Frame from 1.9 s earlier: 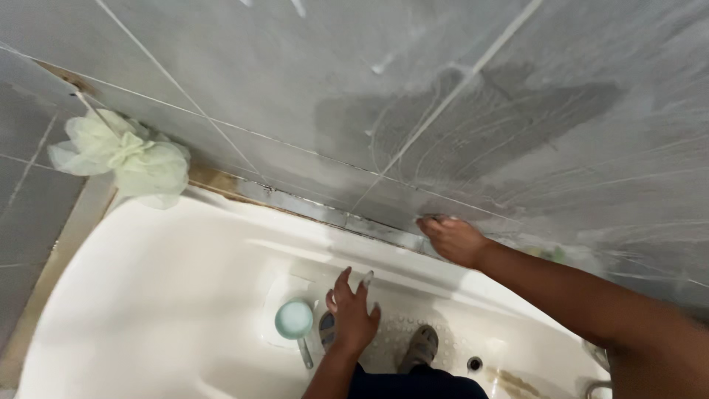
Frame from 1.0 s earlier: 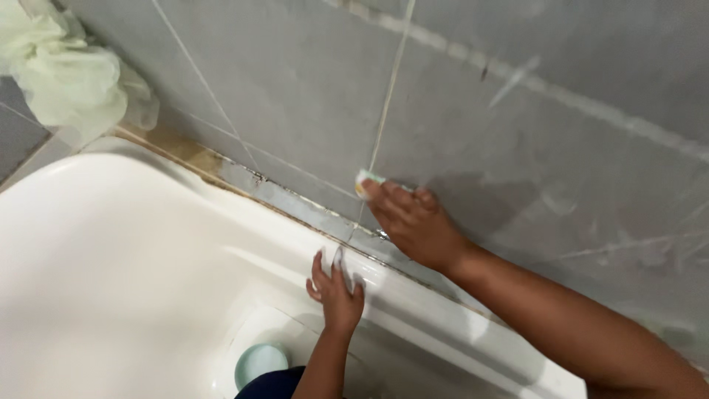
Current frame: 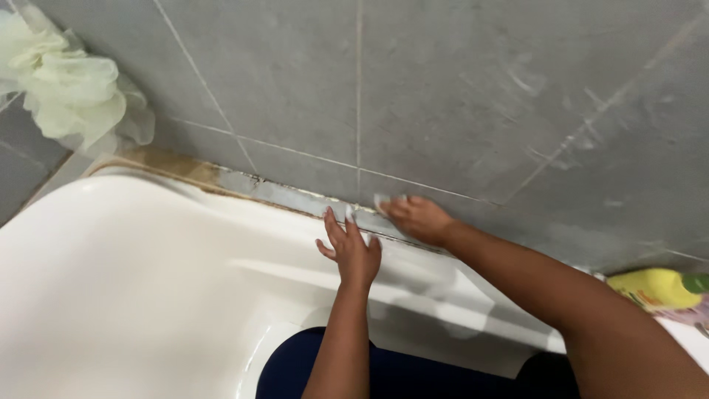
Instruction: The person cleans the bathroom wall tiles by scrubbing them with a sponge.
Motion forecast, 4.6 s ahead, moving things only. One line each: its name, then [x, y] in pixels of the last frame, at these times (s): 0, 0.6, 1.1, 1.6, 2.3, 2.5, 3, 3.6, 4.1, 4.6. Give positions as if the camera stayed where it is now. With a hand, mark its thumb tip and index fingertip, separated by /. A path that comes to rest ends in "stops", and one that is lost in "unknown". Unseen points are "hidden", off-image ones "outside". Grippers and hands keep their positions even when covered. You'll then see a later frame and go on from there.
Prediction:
yellow and green sponge: [383, 204] [425, 208] [457, 231] [457, 220] [430, 219] [461, 150] [396, 164] [365, 209] [425, 209] [482, 172]
left hand: [374, 238]/[350, 214] [409, 273]/[386, 235] [414, 280]/[394, 238] [412, 284]/[393, 238] [411, 281]/[394, 236] [412, 280]/[394, 236] [414, 282]/[395, 238] [411, 281]/[393, 241] [409, 278]/[392, 234] [406, 276]/[392, 232]
right hand: [397, 219]/[373, 202] [434, 221]/[432, 213] [465, 239]/[458, 224] [468, 236]/[455, 228] [444, 236]/[433, 229] [460, 189]/[449, 177] [404, 189]/[401, 179] [386, 221]/[371, 210] [442, 223]/[434, 215] [496, 195]/[490, 176]

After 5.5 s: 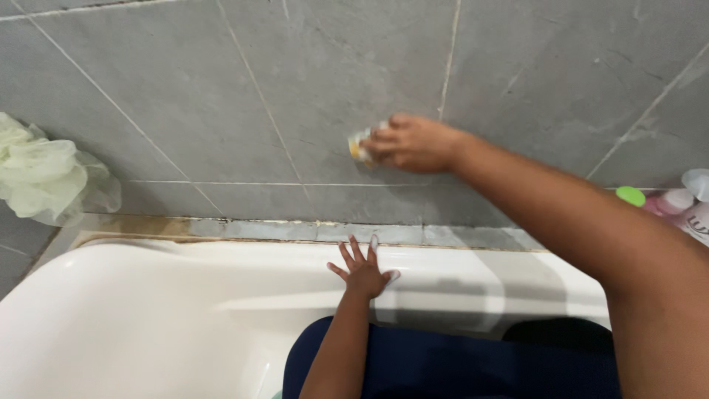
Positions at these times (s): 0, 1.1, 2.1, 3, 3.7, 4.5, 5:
yellow and green sponge: [364, 144] hidden [308, 169] [396, 104] [412, 216] [386, 80] [387, 10]
right hand: [391, 155]/[378, 154] [256, 25]/[257, 29] [331, 187]/[315, 180] [409, 141]/[393, 134] [425, 230]/[412, 224] [402, 107]/[395, 95] [406, 54]/[405, 35]

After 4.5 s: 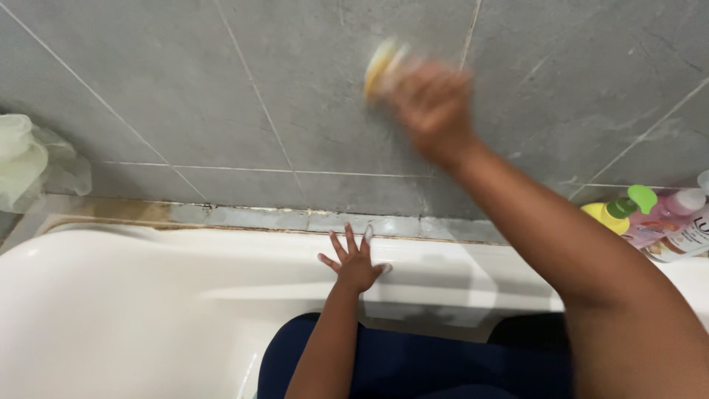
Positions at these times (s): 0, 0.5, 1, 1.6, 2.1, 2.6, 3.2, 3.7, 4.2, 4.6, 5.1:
yellow and green sponge: [385, 71] outside outside [243, 95] [271, 138] [312, 147] [373, 102] [416, 122] [408, 108] [343, 121] [290, 97]
right hand: [402, 101]/[395, 88] [410, 45]/[410, 22] [321, 45]/[304, 21] [283, 118]/[260, 110] [309, 162]/[280, 161] [349, 165]/[327, 161] [390, 144]/[372, 136] [421, 158]/[410, 147] [412, 144]/[408, 136] [370, 157]/[350, 153] [324, 143]/[302, 135]

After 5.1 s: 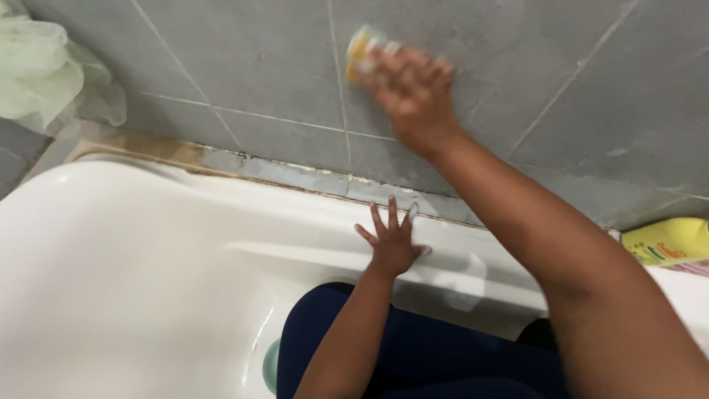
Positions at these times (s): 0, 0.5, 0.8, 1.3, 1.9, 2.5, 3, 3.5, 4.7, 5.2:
yellow and green sponge: [367, 54] [342, 49] [392, 178] [436, 170] [468, 128] outside outside outside [377, 130] [446, 80]
right hand: [390, 112]/[370, 99] [368, 103]/[350, 91] [407, 185]/[388, 176] [456, 177]/[432, 164] [485, 144]/[473, 135] [520, 36]/[516, 17] outside outside [404, 156]/[379, 147] [463, 117]/[443, 101]

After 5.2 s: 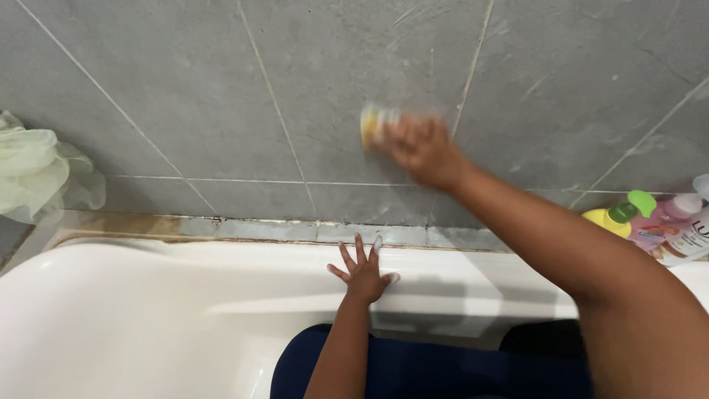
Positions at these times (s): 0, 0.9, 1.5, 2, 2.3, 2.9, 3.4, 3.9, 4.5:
yellow and green sponge: [378, 127] [411, 71] [378, 101] [322, 114] [326, 212] [359, 188] [395, 170] [404, 137] outside
right hand: [401, 155]/[379, 145] [433, 113]/[418, 101] [398, 136]/[380, 127] [345, 149]/[324, 140] [345, 218]/[324, 211] [389, 199]/[366, 195] [418, 186]/[408, 181] [419, 159]/[407, 150] [452, 49]/[442, 30]

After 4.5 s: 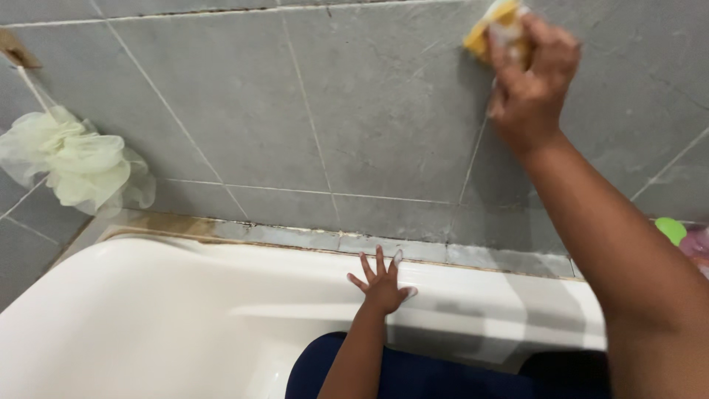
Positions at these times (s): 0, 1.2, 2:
yellow and green sponge: [498, 33] [334, 170] [425, 102]
right hand: [491, 84]/[482, 66] [354, 162]/[337, 162] [444, 135]/[430, 122]

